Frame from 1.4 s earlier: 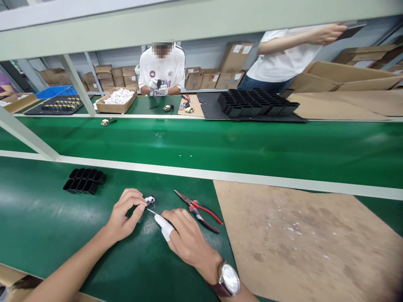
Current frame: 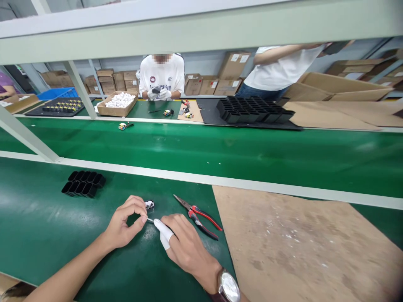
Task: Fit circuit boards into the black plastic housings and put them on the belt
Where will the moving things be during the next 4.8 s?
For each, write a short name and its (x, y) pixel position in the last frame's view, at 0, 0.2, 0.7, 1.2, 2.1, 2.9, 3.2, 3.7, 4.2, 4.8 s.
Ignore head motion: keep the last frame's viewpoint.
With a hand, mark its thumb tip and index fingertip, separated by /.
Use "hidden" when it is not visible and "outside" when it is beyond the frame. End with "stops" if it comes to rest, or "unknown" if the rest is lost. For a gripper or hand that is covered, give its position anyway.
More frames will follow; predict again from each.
black housing with fitted circuit board: (149, 206) (149, 206) (149, 206) (149, 206) (145, 203) (158, 162) stops
metal tweezers: (152, 221) (153, 218) (167, 204) (169, 203) (166, 207) (170, 210) (165, 215) (164, 223) (162, 223) (161, 222)
left hand: (146, 217)/(147, 221) (142, 212)/(143, 218) (129, 201)/(130, 207) (139, 205)/(138, 195) (145, 204)/(147, 191) (158, 197)/(158, 197) (160, 218)/(163, 218) (158, 222)/(161, 225) (157, 220)/(160, 224) (157, 217)/(158, 217)
right hand: (169, 232)/(160, 234) (171, 227)/(159, 221) (182, 217)/(170, 212) (182, 215)/(174, 209) (178, 216)/(169, 205) (180, 214)/(171, 203) (173, 222)/(162, 212) (171, 229)/(160, 224) (171, 230)/(159, 222) (168, 229)/(158, 219)

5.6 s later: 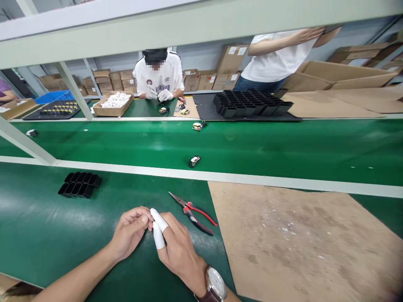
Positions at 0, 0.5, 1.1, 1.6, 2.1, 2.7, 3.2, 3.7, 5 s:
metal tweezers: (152, 218) (148, 220) (149, 220) (151, 220) (150, 218) (147, 219) (146, 218) (154, 207) (167, 202)
left hand: (148, 216)/(151, 218) (146, 218)/(148, 221) (150, 219)/(150, 218) (151, 219)/(150, 217) (150, 216)/(150, 213) (149, 216)/(146, 206) (148, 214)/(146, 212) (138, 203)/(137, 202) (144, 210)/(144, 210)
right hand: (162, 228)/(149, 216) (158, 231)/(147, 211) (161, 230)/(148, 215) (162, 229)/(148, 215) (161, 228)/(151, 220) (159, 225)/(150, 216) (160, 225)/(150, 217) (173, 215)/(162, 211) (182, 213)/(174, 213)

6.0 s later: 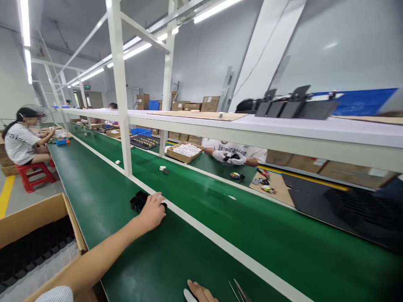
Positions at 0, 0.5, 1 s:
black plastic housing: (161, 206) (194, 240) (193, 247)
left hand: (166, 214)/(166, 214) (198, 264)/(191, 253) (185, 233)/(182, 236)

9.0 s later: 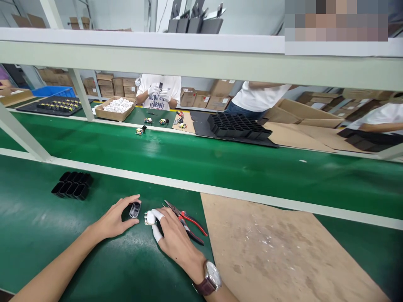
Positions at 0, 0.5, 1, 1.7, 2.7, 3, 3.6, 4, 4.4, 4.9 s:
metal tweezers: (170, 211) (170, 211) (170, 211) (170, 211) (162, 213) (160, 214) (153, 220) (153, 219) (152, 221) (151, 222)
black plastic housing: (135, 210) (138, 215) (139, 215) (141, 218) (142, 219) (142, 219) (142, 221) (143, 221) (143, 223) (144, 225)
circuit board with white cover: (150, 217) (140, 216) (142, 213) (146, 216) (142, 213) (142, 212) (141, 216) (142, 216) (144, 218) (144, 220)
left hand: (135, 218)/(139, 195) (139, 220)/(143, 198) (138, 219)/(143, 198) (142, 223)/(146, 200) (140, 225)/(145, 223) (140, 224)/(145, 222) (140, 226)/(144, 205) (141, 226)/(145, 206) (143, 229)/(146, 207) (143, 229)/(147, 207)
right hand: (159, 222)/(149, 209) (154, 229)/(152, 212) (154, 227)/(153, 209) (154, 226)/(151, 208) (166, 213)/(162, 208) (170, 223)/(165, 225) (163, 227)/(155, 222) (165, 226)/(158, 226) (162, 227)/(157, 229) (164, 229)/(160, 236)

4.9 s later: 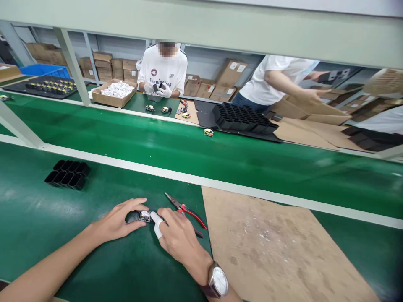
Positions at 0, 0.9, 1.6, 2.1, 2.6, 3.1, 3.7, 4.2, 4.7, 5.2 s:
metal tweezers: (150, 216) (150, 215) (157, 205) (152, 206) (152, 206) (152, 206) (154, 204) stops
black plastic housing: (143, 216) (143, 216) (143, 217) (141, 216) (140, 216) (142, 219) (137, 198) (134, 192) (133, 192) (137, 186)
circuit board with white cover: (145, 216) (145, 216) (147, 215) (142, 216) (142, 215) (145, 217) (141, 194) (138, 190) (136, 186) hidden
left hand: (142, 221)/(147, 200) (142, 223)/(148, 201) (143, 223)/(149, 215) (141, 221)/(144, 210) (141, 223)/(144, 210) (140, 223)/(145, 220) (135, 195)/(134, 195) (131, 188)/(133, 188) (132, 187)/(132, 187) (137, 185)/(132, 180)
right hand: (164, 222)/(160, 229) (163, 222)/(160, 230) (172, 216)/(162, 207) (150, 222)/(141, 212) (152, 225)/(143, 217) (151, 224)/(146, 210) (167, 216)/(159, 209) (168, 215)/(158, 210) (165, 215)/(157, 211) (161, 213)/(156, 206)

